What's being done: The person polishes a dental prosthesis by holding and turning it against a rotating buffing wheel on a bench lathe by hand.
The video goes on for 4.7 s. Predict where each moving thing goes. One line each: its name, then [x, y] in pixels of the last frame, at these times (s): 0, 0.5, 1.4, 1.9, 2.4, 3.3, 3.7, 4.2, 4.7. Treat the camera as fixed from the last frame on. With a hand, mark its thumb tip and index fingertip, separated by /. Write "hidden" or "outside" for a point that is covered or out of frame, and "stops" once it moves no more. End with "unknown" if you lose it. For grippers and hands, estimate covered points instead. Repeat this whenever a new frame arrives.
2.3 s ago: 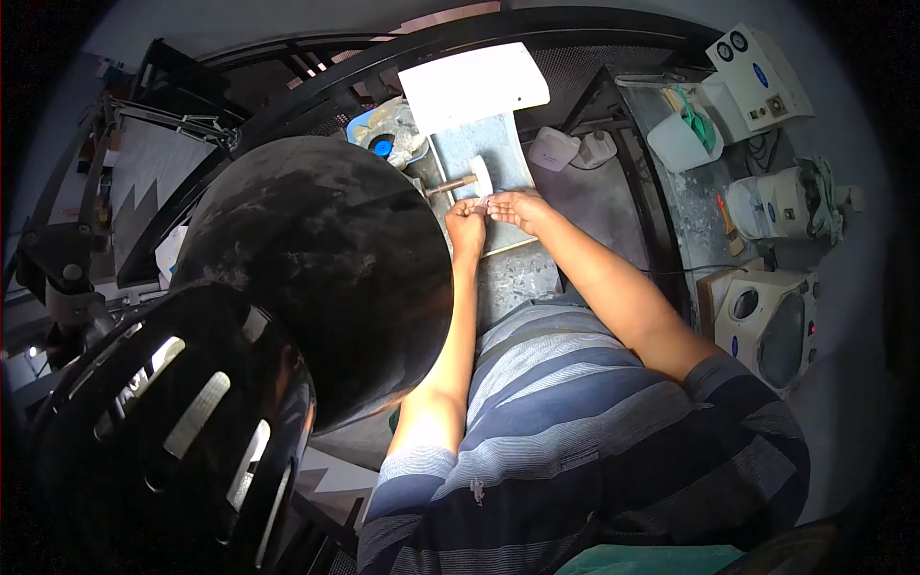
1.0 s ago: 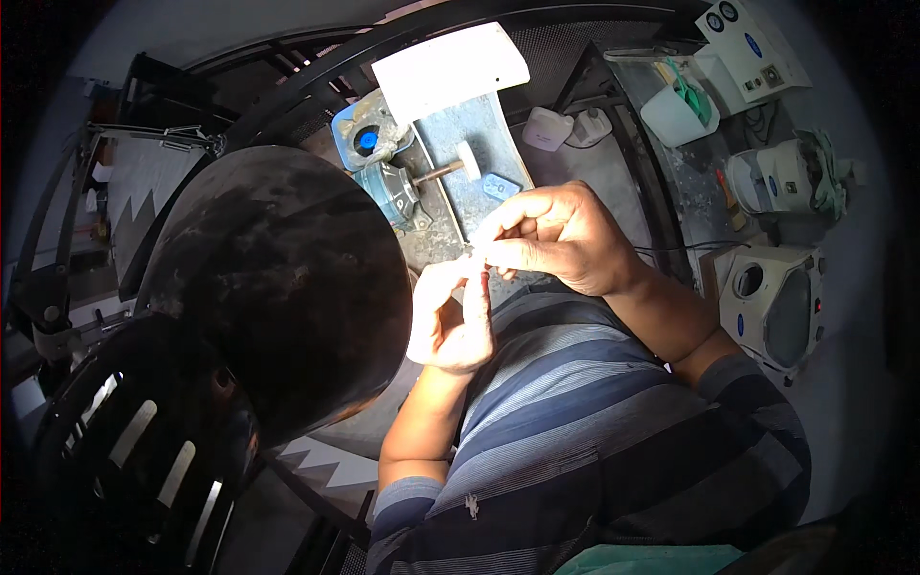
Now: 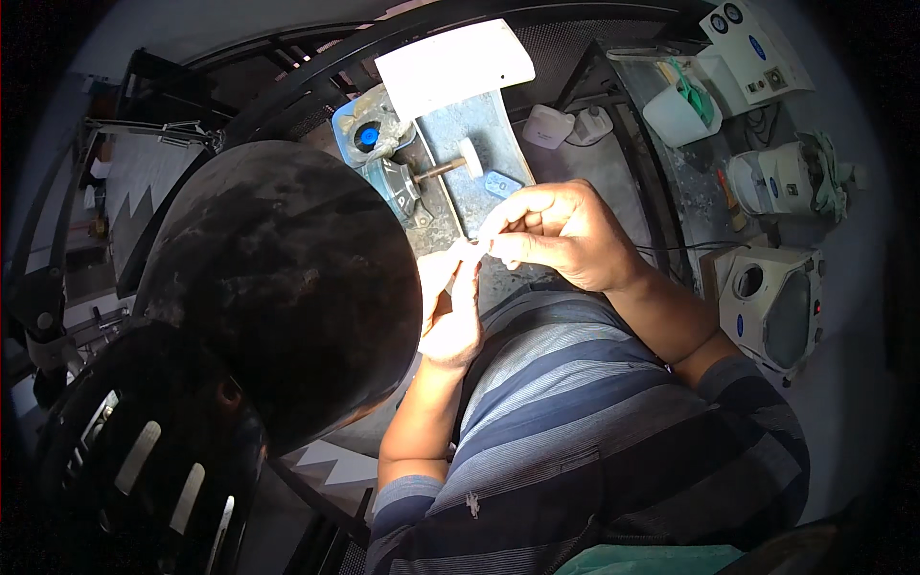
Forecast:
small pink dental prosthesis: [476, 246] [475, 230] [473, 188] [468, 184] [470, 185] [476, 185] [474, 187] [474, 187] [467, 201]
left hand: [473, 260]/[464, 244] [472, 243]/[462, 226] [469, 185]/[470, 182] [460, 182]/[461, 179] [461, 185]/[463, 181] [471, 179]/[474, 179] [470, 185]/[473, 183] [470, 185]/[470, 183] [463, 204]/[462, 201]
right hand: [503, 241]/[488, 234] [501, 229]/[491, 225] [479, 177]/[477, 181] [475, 177]/[472, 180] [477, 177]/[474, 179] [483, 174]/[480, 178] [479, 177]/[476, 181] [476, 176]/[473, 180] [474, 189]/[476, 192]

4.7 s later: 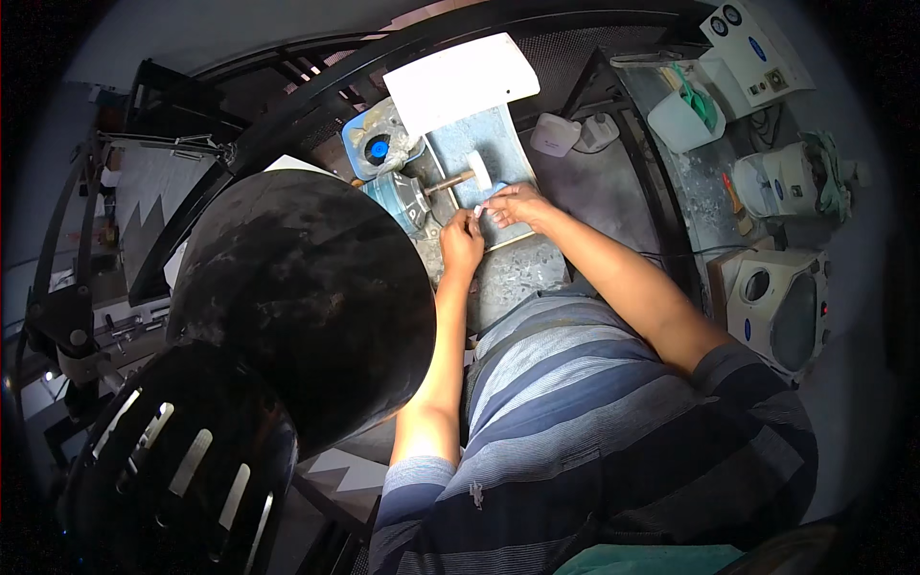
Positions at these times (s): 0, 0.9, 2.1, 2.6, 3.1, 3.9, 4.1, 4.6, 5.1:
small pink dental prosthesis: [477, 211] [496, 207] [484, 195] [491, 194] [484, 196] [492, 193] [483, 194] [509, 233] [516, 259]
left hand: [473, 215]/[473, 211] [490, 198]/[496, 199] [477, 189]/[485, 186] [484, 185]/[488, 186] [474, 190]/[482, 190] [485, 185]/[490, 184] [479, 187]/[484, 187] [489, 232]/[501, 228] [491, 260]/[512, 256]
right hand: [484, 200]/[486, 202] [496, 209]/[494, 208] [482, 192]/[485, 191] [490, 193]/[488, 191] [484, 198]/[483, 197] [495, 186]/[493, 184] [487, 193]/[487, 192] [523, 232]/[519, 224] [538, 261]/[533, 252]

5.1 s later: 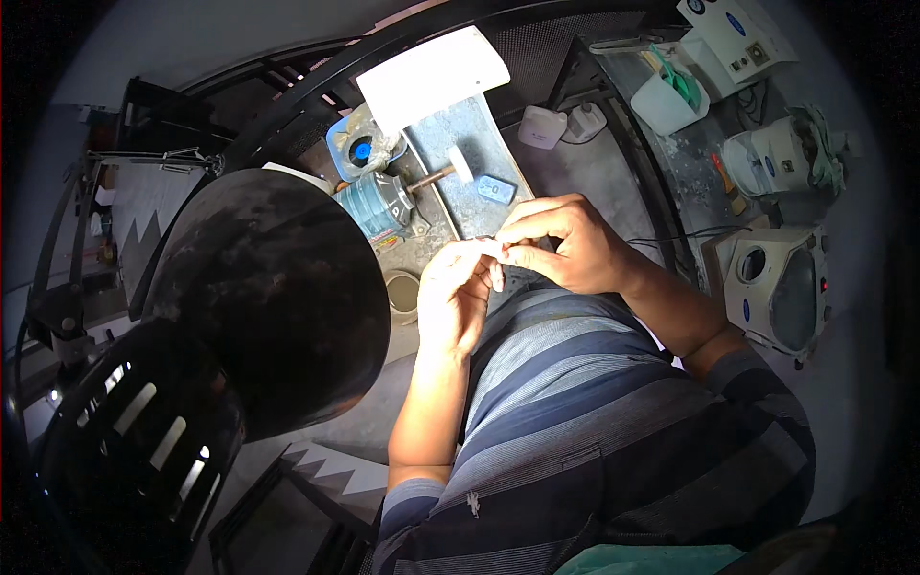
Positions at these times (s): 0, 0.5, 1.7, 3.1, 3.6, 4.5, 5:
small pink dental prosthesis: [492, 247] [492, 269] [473, 199] [470, 189] [470, 189] [451, 215] [442, 223]
left hand: [466, 250]/[487, 246] [470, 271]/[489, 265] [469, 199]/[466, 195] [464, 189]/[466, 185] [464, 190]/[465, 186] [457, 216]/[447, 209] [450, 226]/[438, 217]
right hand: [513, 248]/[507, 240] [518, 273]/[511, 262] [479, 194]/[479, 190] [476, 179]/[479, 179] [477, 180]/[480, 180] [486, 197]/[489, 175] [486, 197]/[493, 179]

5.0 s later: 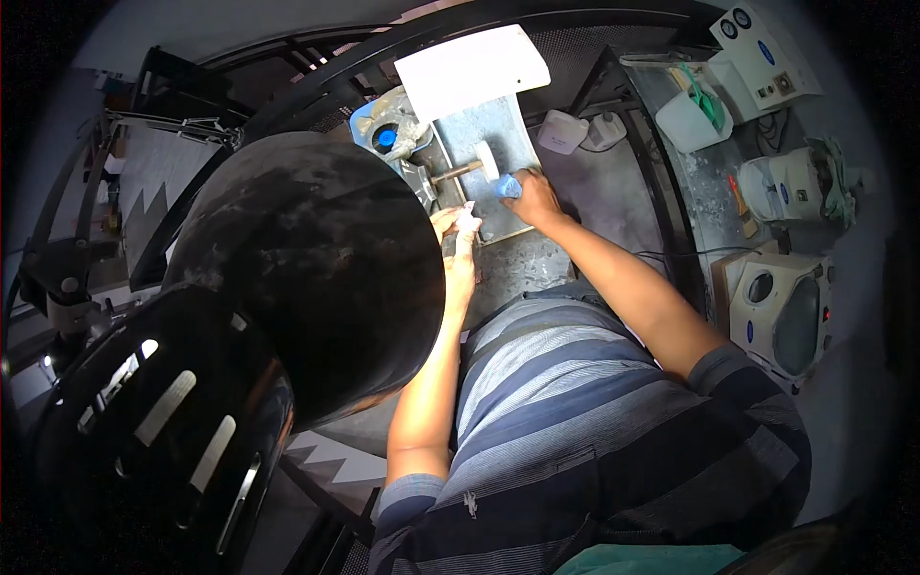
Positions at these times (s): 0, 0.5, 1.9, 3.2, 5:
small pink dental prosthesis: [469, 217] [475, 239] [468, 261] [476, 212] [491, 185]
blue polishing compound bar: [507, 187] [502, 182] [502, 187] [503, 197] [508, 206]
left hand: [477, 220]/[465, 210] [492, 249]/[477, 240] [473, 272]/[458, 258] [473, 212]/[473, 208] [478, 180]/[483, 179]
right hand: [507, 195]/[516, 178] [493, 192]/[512, 177] [495, 189]/[516, 178] [505, 203]/[506, 184] [498, 183]/[495, 181]

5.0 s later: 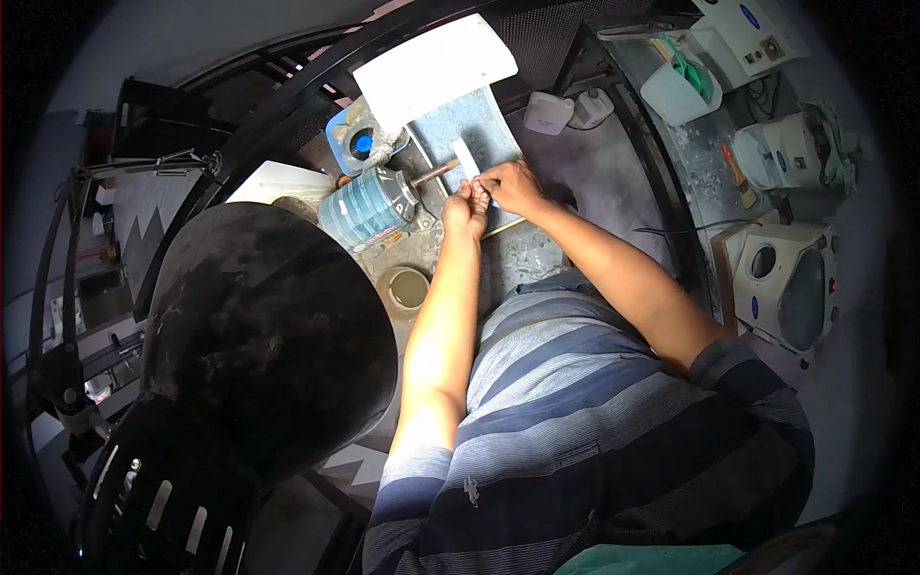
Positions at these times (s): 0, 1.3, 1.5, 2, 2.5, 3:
small pink dental prosthesis: [476, 180] [473, 181] [472, 180] [476, 178] [477, 176] [469, 200]
left hand: [462, 175]/[468, 174] [460, 175]/[462, 176] [462, 175]/[465, 176] [464, 177]/[467, 176] [464, 174]/[467, 175] [457, 209]/[461, 205]

